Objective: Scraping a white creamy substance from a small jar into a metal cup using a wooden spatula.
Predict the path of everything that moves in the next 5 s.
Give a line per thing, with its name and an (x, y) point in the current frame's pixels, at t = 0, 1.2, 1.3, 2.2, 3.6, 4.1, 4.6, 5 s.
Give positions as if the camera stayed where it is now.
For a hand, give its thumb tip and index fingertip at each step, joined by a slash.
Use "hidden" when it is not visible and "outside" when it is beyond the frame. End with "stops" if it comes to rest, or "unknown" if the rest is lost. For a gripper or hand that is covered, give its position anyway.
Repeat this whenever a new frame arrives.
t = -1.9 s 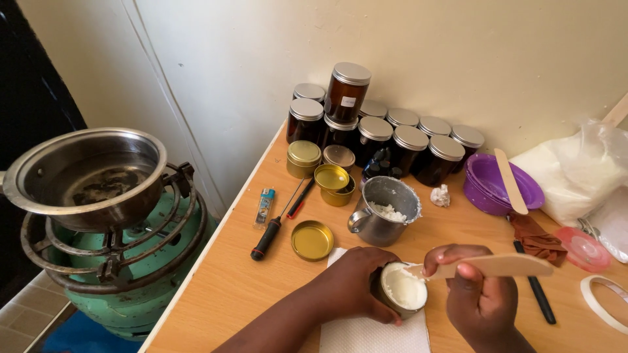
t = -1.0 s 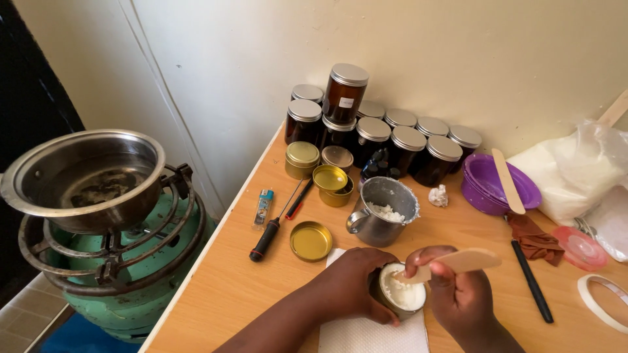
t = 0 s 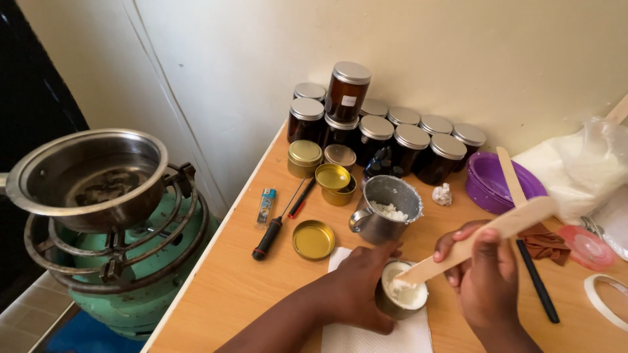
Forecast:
wooden spatula: (471, 245) (473, 276) (465, 271) (454, 306) (460, 260) (451, 264) (452, 261) (455, 271)
small jar of white cream: (401, 289) (402, 290) (402, 289) (399, 289) (396, 276) (396, 282) stops
left hand: (391, 329)/(400, 243) (392, 322)/(403, 274) (391, 321)/(402, 278) (390, 323)/(403, 272) (397, 314)/(391, 257) (396, 321)/(391, 263) stops
right hand: (489, 230)/(462, 241) (461, 271)/(437, 267) (448, 270)/(430, 265) (425, 283)/(416, 299) (471, 235)/(466, 264) (462, 233)/(469, 267) (464, 229)/(469, 264) (469, 244)/(479, 280)

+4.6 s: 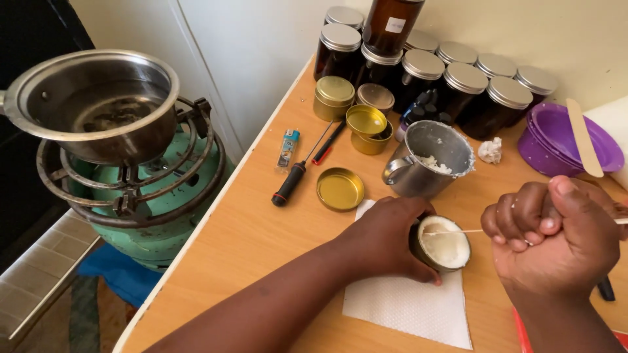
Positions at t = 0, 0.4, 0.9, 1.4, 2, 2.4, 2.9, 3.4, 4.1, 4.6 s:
wooden spatula: (530, 227) (540, 240) (545, 259) (544, 219) (555, 226) (562, 242) (532, 241) (568, 235) (543, 238) (567, 232)
small jar of white cream: (441, 244) (440, 245) (441, 248) (441, 249) (441, 250) (442, 252) (440, 254) (441, 253) (442, 261) (444, 261)
left hand: (436, 286)/(435, 222) (435, 286)/(436, 225) (432, 288)/(436, 229) (432, 290)/(438, 230) (419, 283)/(440, 205) (432, 293)/(444, 239) (426, 293)/(445, 240) (430, 301)/(443, 207) (427, 302)/(444, 246) (413, 288)/(445, 205)
right hand: (558, 187)/(554, 232) (571, 207)/(576, 254) (539, 217)/(535, 267) (552, 175)/(549, 221) (572, 178)/(581, 226) (576, 204)/(579, 252) (505, 228)/(522, 255) (560, 202)/(579, 245) (524, 224)/(537, 257) (571, 199)/(589, 239)

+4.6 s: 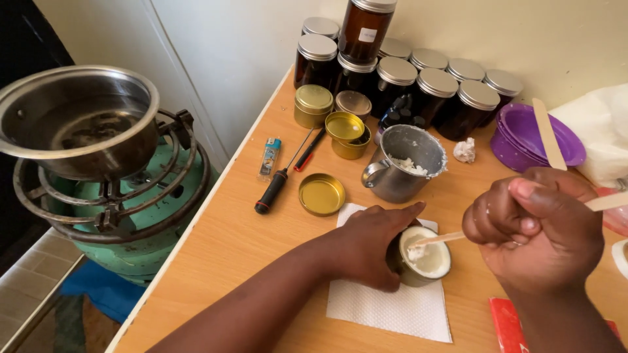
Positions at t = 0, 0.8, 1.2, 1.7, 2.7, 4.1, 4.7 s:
wooden spatula: (520, 222) (506, 238) (493, 225) (524, 234) (542, 204) (531, 216) (535, 232)
left hand: (393, 284)/(420, 203) (408, 296)/(424, 239) (396, 288)/(421, 207) (407, 295)/(427, 231) (395, 290)/(427, 210) (415, 305)/(425, 225) (414, 300)/(428, 234)
right hand: (521, 191)/(539, 227) (488, 214)/(496, 247) (467, 215)/(492, 237) (510, 207)/(524, 244) (519, 182)/(539, 216) (507, 193)/(527, 226) (525, 198)/(540, 237)

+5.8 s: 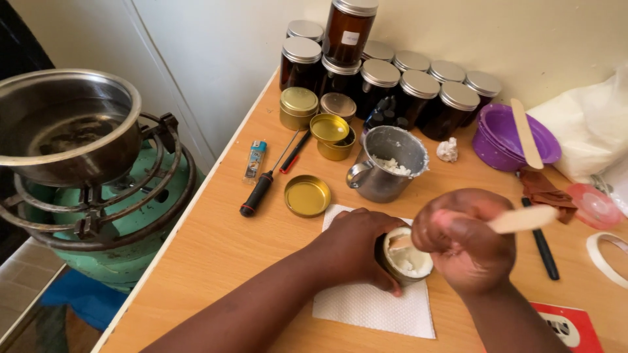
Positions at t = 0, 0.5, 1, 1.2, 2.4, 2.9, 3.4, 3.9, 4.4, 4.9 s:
wooden spatula: (467, 229) (512, 207) (502, 232) (491, 228) (477, 228) (507, 214) (511, 216) (527, 206) (543, 215) (479, 291)
small jar of white cream: (404, 255) (408, 253) (405, 253) (404, 254) (405, 257) (406, 257) (404, 258) (406, 260) (412, 263) (405, 268)
left hand: (396, 299)/(406, 246) (393, 295)/(409, 205) (395, 296)/(410, 230) (395, 297)/(409, 234) (395, 297)/(405, 244) (389, 293)/(412, 238) (388, 295)/(410, 240) (391, 299)/(412, 228) (421, 331)/(430, 199) (423, 339)/(425, 192)
right hand: (443, 223)/(457, 247) (494, 179)/(510, 215) (484, 206)/(501, 233) (473, 208)/(487, 238) (465, 224)/(475, 249) (489, 182)/(498, 223) (523, 169)/(512, 223) (510, 162)/(518, 211) (541, 166)/(541, 221) (417, 258)/(425, 289)

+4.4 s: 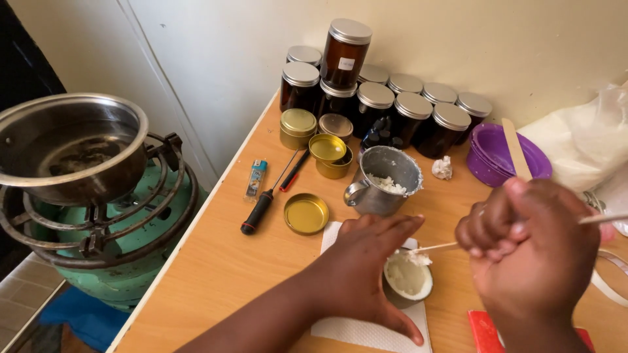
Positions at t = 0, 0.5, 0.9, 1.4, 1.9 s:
wooden spatula: (522, 233) (467, 306) (510, 236) (516, 234) (515, 233)
left hand: (414, 345)/(422, 216) outside/(417, 209) (390, 328)/(396, 242) (381, 310)/(377, 254) (393, 270)/(400, 255)
right hand: (518, 188)/(521, 239) (409, 274)/(418, 304) (471, 194)/(496, 244) (477, 193)/(501, 244) (477, 188)/(501, 239)

